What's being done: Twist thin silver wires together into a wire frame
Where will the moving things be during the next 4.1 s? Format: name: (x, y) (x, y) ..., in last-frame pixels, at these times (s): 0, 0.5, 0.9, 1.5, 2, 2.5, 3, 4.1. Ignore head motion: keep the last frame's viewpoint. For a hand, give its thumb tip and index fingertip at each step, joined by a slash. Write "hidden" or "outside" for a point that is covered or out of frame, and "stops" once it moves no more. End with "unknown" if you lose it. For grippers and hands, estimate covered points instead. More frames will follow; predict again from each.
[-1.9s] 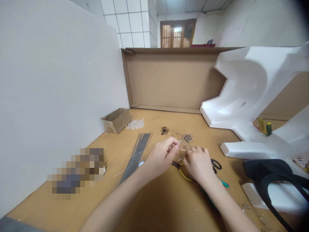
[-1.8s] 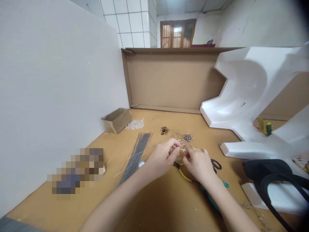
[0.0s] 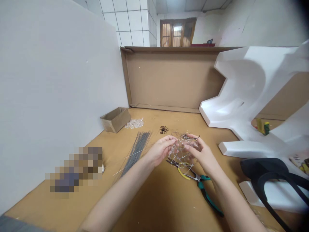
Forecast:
silver wire frame: (181, 153) (188, 153) (185, 148) (184, 148) (185, 149) (189, 144) (183, 162) (184, 168)
left hand: (176, 140)/(176, 140) (182, 163)/(190, 157) (180, 147)/(182, 149) (179, 143)/(181, 146) (190, 159)/(190, 163) (187, 155)/(192, 156) (178, 173)/(184, 169) (183, 182)/(188, 175)
right hand: (185, 145)/(187, 136) (187, 144)/(185, 146) (191, 148)/(189, 136) (191, 143)/(194, 133) (189, 144)/(190, 138) (200, 141)/(198, 135) (196, 158)/(196, 153) (187, 165)/(185, 163)

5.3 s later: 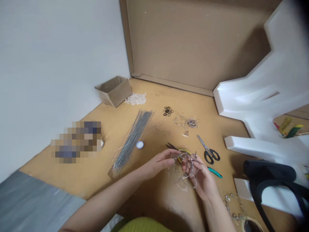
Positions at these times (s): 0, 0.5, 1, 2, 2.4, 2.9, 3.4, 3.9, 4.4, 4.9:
silver wire frame: (182, 169) (181, 163) (183, 162) (181, 157) (182, 159) stops
left hand: (175, 161)/(181, 155) (176, 157)/(177, 155) (178, 168)/(180, 152) (179, 166)/(184, 161) (179, 166)/(185, 161) (178, 168)/(184, 164) (178, 171)/(185, 166) (177, 170)/(183, 166) stops
right hand: (193, 161)/(190, 158) (195, 156)/(189, 155) (191, 156)/(187, 155) (182, 164)/(184, 154) (187, 160)/(185, 155) (191, 158)/(189, 156) (192, 157)/(188, 156) (189, 158)/(184, 157) stops

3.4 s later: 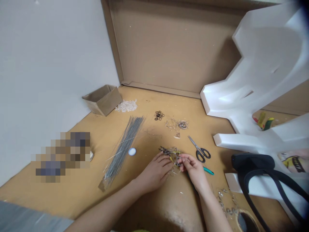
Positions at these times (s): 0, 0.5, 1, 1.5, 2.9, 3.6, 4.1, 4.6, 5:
left hand: (171, 172)/(177, 167) (170, 172)/(175, 167) (170, 172)/(176, 167) (169, 171)/(176, 168) (171, 173)/(176, 166) (172, 171)/(177, 167) (170, 171)/(175, 168) (170, 170)/(176, 166) (166, 164)/(172, 159)

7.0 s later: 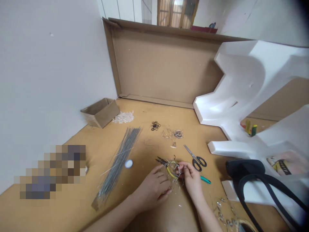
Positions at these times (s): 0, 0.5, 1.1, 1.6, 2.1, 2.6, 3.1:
left hand: (170, 189)/(171, 190) (169, 187)/(172, 187) (170, 186)/(173, 187) (169, 185)/(172, 186) (169, 183)/(172, 177) (168, 185)/(169, 181) (169, 187)/(169, 183)
right hand: (183, 164)/(179, 165) (182, 164)/(178, 166) (180, 168)/(175, 167) (180, 170)/(175, 166) (179, 168)/(175, 165) (175, 171)/(175, 167) (174, 174)/(175, 167)

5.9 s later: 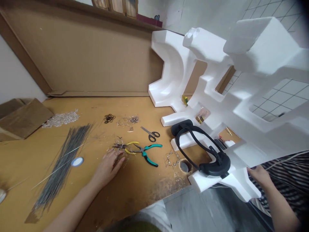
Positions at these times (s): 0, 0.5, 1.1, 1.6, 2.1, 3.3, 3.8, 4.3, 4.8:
silver wire frame: (121, 150) (122, 150) (123, 153) (120, 150) (120, 149) (122, 144) (123, 143) (123, 144) (123, 146)
left hand: (124, 160)/(125, 153) (124, 160)/(124, 153) (121, 161)/(124, 153) (113, 160)/(117, 149) (112, 158)/(115, 150) (116, 153)/(124, 148) (119, 155)/(126, 148) (119, 155)/(125, 147) (104, 146)/(104, 137)

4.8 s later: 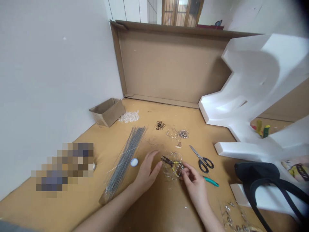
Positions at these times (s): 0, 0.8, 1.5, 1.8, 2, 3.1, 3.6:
left hand: (159, 164)/(160, 152) (166, 170)/(165, 157) (166, 172)/(163, 153) (166, 177)/(170, 162) (167, 182)/(166, 180) (167, 177)/(171, 179) (163, 173)/(166, 174)
right hand: (183, 171)/(182, 165) (183, 171)/(181, 164) (181, 171)/(180, 168) (182, 171)/(180, 167) (182, 170)/(181, 167) (182, 176)/(182, 166) (180, 176)/(180, 178)

